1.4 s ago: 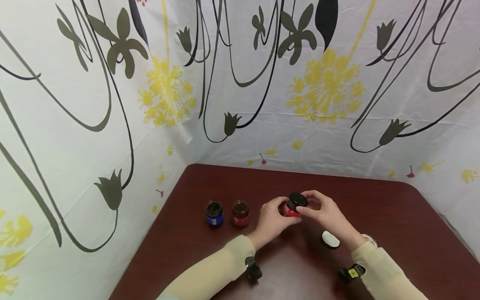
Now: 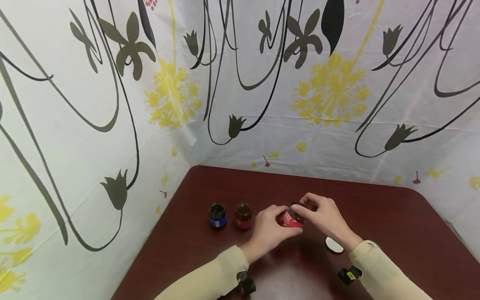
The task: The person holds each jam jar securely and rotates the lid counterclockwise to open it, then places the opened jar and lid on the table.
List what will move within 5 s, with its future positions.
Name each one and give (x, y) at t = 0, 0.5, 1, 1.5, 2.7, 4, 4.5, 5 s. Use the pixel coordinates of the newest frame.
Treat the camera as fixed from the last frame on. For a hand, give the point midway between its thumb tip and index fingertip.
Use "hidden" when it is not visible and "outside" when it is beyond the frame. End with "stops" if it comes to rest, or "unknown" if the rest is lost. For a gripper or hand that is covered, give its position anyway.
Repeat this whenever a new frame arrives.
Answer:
glass jam jar with red label: (291, 218) (293, 223) (290, 227) (288, 228) (286, 230) (288, 227) (284, 226) (287, 230)
black jar lid with white inside: (299, 209) (300, 214) (296, 218) (294, 219) (293, 220) (295, 219) (292, 216) (294, 220)
left hand: (301, 219) (302, 223) (299, 226) (296, 228) (293, 230) (297, 228) (296, 226) (298, 231)
right hand: (301, 208) (302, 214) (298, 217) (296, 220) (293, 221) (296, 219) (293, 213) (294, 218)

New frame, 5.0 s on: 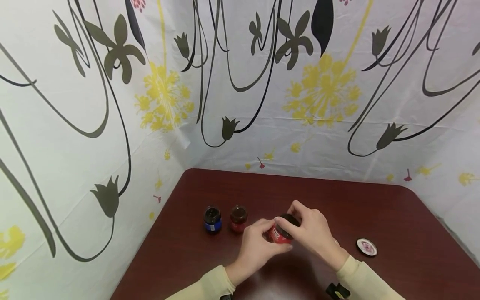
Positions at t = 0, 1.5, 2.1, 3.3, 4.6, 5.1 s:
glass jam jar with red label: (282, 232) (285, 236) (284, 237) (282, 239) stops
black jar lid with white inside: (289, 222) (293, 225) (293, 227) (290, 229) stops
left hand: (293, 233) (294, 236) (296, 239) (293, 242) (292, 245) (292, 246)

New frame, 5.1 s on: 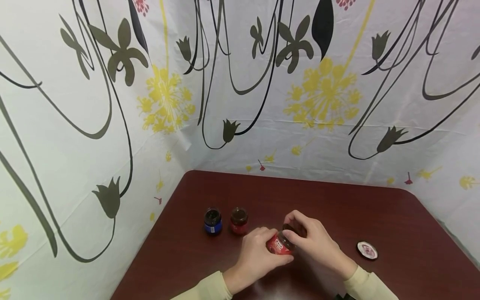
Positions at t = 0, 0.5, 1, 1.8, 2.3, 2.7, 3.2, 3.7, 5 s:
glass jam jar with red label: (281, 244) (281, 245) (282, 243) (282, 245) (283, 245) (281, 246) (279, 247) (276, 250) (262, 252)
left hand: (292, 248) (291, 250) (292, 247) (293, 249) (294, 249) (292, 249) (291, 250) (287, 253) (269, 254)
right hand: (289, 229) (289, 229) (290, 228) (291, 228) (291, 229) (289, 230) (288, 233) (286, 235) (294, 238)

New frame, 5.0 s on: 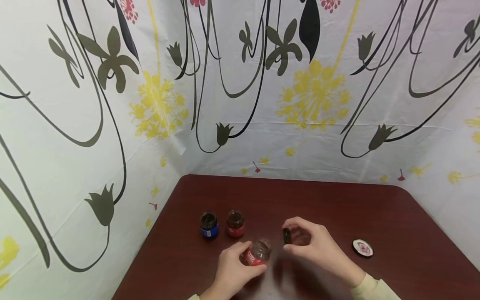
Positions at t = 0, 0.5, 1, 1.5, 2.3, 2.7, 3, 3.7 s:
glass jam jar with red label: (257, 253) (246, 251) (236, 250) (222, 247) (214, 243) stops
black jar lid with white inside: (287, 238) (290, 239) (299, 239) (312, 239) (326, 230) (332, 225) (334, 227) (335, 228)
left hand: (265, 255) (254, 252) (244, 250) (230, 247) (222, 242) stops
right hand: (288, 238) (295, 240) (308, 242) (320, 244) (329, 230) (334, 224) (336, 225) (337, 227)

